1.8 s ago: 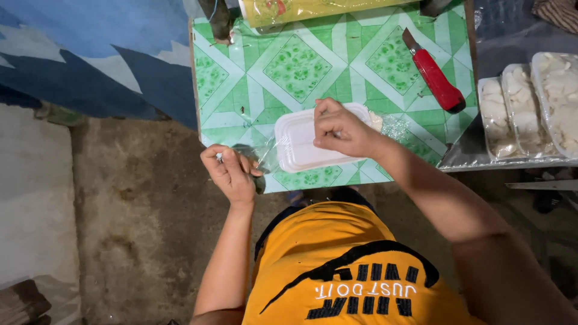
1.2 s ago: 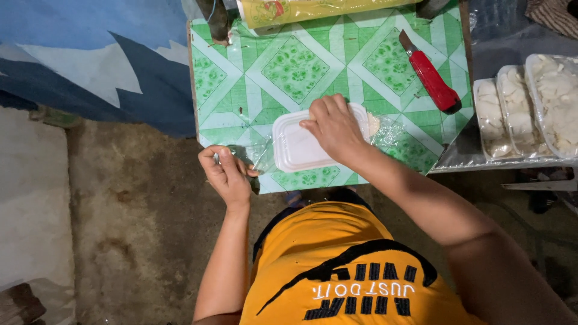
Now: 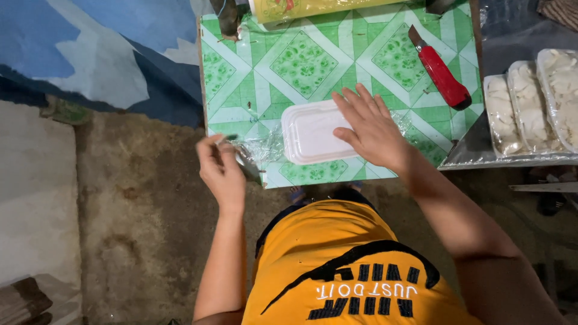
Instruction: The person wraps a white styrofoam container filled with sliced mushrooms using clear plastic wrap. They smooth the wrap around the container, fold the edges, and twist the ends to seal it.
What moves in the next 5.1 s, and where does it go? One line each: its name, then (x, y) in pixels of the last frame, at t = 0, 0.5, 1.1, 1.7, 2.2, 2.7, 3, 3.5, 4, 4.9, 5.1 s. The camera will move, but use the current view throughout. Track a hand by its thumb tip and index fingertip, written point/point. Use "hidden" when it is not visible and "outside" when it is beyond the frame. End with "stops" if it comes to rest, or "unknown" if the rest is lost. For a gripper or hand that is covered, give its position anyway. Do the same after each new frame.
plastic-wrapped white foam tray of mushrooms: (331, 130) (331, 127) (346, 164) (341, 185) (338, 196) (333, 202) (329, 213) (332, 208) (327, 207) stops
left hand: (225, 145)/(221, 137) (333, 148)/(327, 118) (325, 161)/(320, 132) (335, 134)/(338, 136) (331, 141)/(332, 147) (323, 131)/(320, 140) (315, 122)/(311, 137) (325, 143)/(295, 139) (304, 122)/(304, 134) (309, 129)/(299, 140) (309, 137)/(304, 123)
right hand: (333, 131)/(335, 97) (350, 112)/(342, 96) (370, 132)/(371, 107) (366, 128)/(352, 130) (348, 153)/(345, 141) (332, 187)/(344, 137) (325, 203)/(336, 136) (330, 192)/(340, 140) (320, 187)/(323, 141) (322, 183)/(329, 135) (320, 186)/(324, 138)

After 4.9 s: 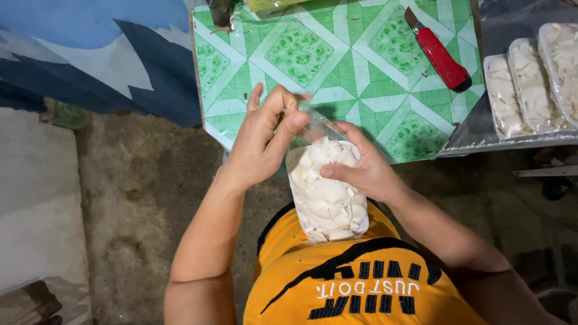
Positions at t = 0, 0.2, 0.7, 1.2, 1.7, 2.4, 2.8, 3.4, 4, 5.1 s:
left hand: (305, 111)/(295, 124) (304, 120)/(300, 107) (327, 154)/(313, 144) (334, 162)/(339, 150) (334, 165)/(331, 154) (334, 167)/(335, 158) (332, 169)/(337, 166) (340, 164)/(338, 156) (325, 124)/(306, 136) (231, 9)/(232, 6)
right hand: (322, 170)/(327, 121) (320, 173)/(321, 124) (320, 172)/(326, 118) (326, 182)/(331, 115) (325, 180)/(327, 115) (328, 194)/(328, 115) (332, 189)/(330, 110) (330, 197)/(328, 113) (327, 205)/(323, 144) (334, 189)/(330, 150)

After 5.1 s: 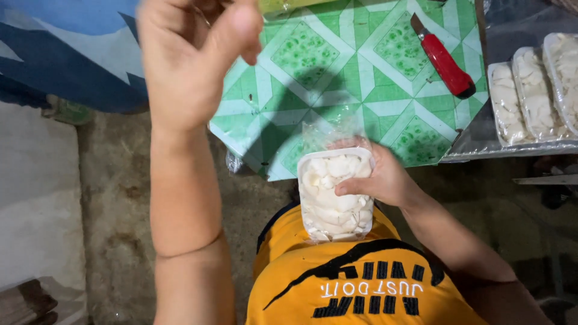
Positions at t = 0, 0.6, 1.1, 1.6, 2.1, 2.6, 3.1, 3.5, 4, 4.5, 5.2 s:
plastic-wrapped white foam tray of mushrooms: (336, 194) (339, 192) (339, 192) (341, 199) (344, 202) (341, 200) (348, 198) (349, 195) (349, 195) (350, 155) (320, 151)
left hand: (247, 15)/(247, 12) (331, 172)/(324, 113) (337, 140)/(329, 156) (339, 142)/(338, 161) (337, 122)/(338, 162) (324, 106)/(328, 132) (350, 158)/(341, 165) (331, 129)/(344, 146) (358, 172)/(362, 154) (273, 106)/(330, 133) (266, 104)/(280, 119)
right hand: (337, 193)/(334, 153) (339, 196)/(341, 155) (365, 150)/(353, 150) (367, 151)/(372, 161) (373, 140)/(367, 127) (368, 143)/(344, 131) (389, 141)/(332, 158) (351, 203)/(338, 168) (362, 181)/(349, 183) (386, 127)/(367, 129) (396, 121)/(332, 129)

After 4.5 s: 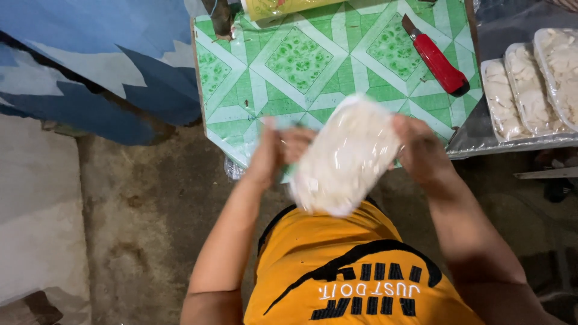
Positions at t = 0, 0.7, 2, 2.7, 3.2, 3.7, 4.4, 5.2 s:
plastic-wrapped white foam tray of mushrooms: (346, 155) (316, 153) (320, 152) (317, 149) (316, 149) (317, 144) (308, 151) (340, 194)
left hand: (267, 110)/(325, 135) (260, 108)/(275, 122) (269, 109)/(290, 121) (267, 108)/(285, 122) (262, 108)/(281, 125) (266, 100)/(283, 113) (266, 93)/(283, 107) (348, 134)/(356, 143)
right hand: (381, 126)/(363, 129) (390, 120)/(327, 130) (352, 193)/(349, 155) (349, 187)/(354, 153) (348, 184)/(351, 150) (351, 181)/(353, 150) (333, 206)/(375, 132) (328, 207)/(316, 151)

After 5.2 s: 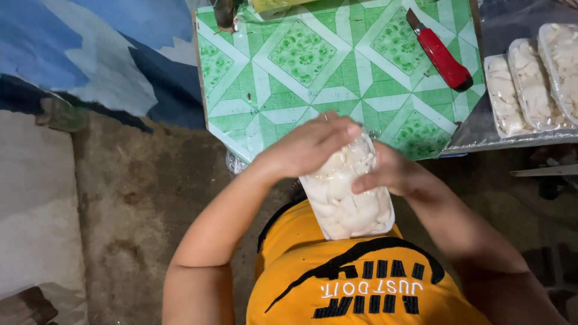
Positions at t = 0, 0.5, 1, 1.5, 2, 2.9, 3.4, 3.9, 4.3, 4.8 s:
left hand: (358, 126)/(364, 136) (324, 59)/(325, 66) (351, 89)/(332, 104) (360, 105)/(339, 111) (314, 90)/(341, 61) (336, 86)/(322, 101) (313, 70)/(297, 92) (310, 83)/(318, 53) (323, 96)/(312, 98) (315, 156)/(309, 110)
right hand: (335, 200)/(322, 144) (349, 183)/(343, 132) (355, 180)/(365, 128) (345, 182)/(363, 130) (348, 183)/(352, 134) (337, 182)/(346, 130) (332, 180)/(342, 128) (336, 184)/(343, 134) (340, 189)/(350, 137) (340, 187)/(351, 134)

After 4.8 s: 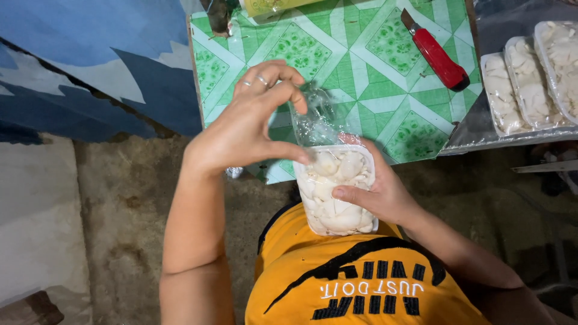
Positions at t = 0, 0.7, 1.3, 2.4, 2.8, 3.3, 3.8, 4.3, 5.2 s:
left hand: (309, 163)/(302, 117) (302, 139)/(300, 116) (281, 102)/(272, 101) (309, 98)/(303, 108) (335, 125)/(306, 136) (367, 92)/(343, 101) (401, 108)/(372, 104) (345, 119)/(324, 123) (349, 175)/(342, 171)
right hand: (336, 192)/(346, 138) (338, 192)/(345, 140) (339, 194)/(344, 140) (337, 196)/(346, 141) (333, 200)/(341, 139) (325, 187)/(333, 139) (332, 194)/(339, 135) (335, 196)/(337, 141) (339, 190)/(343, 134)

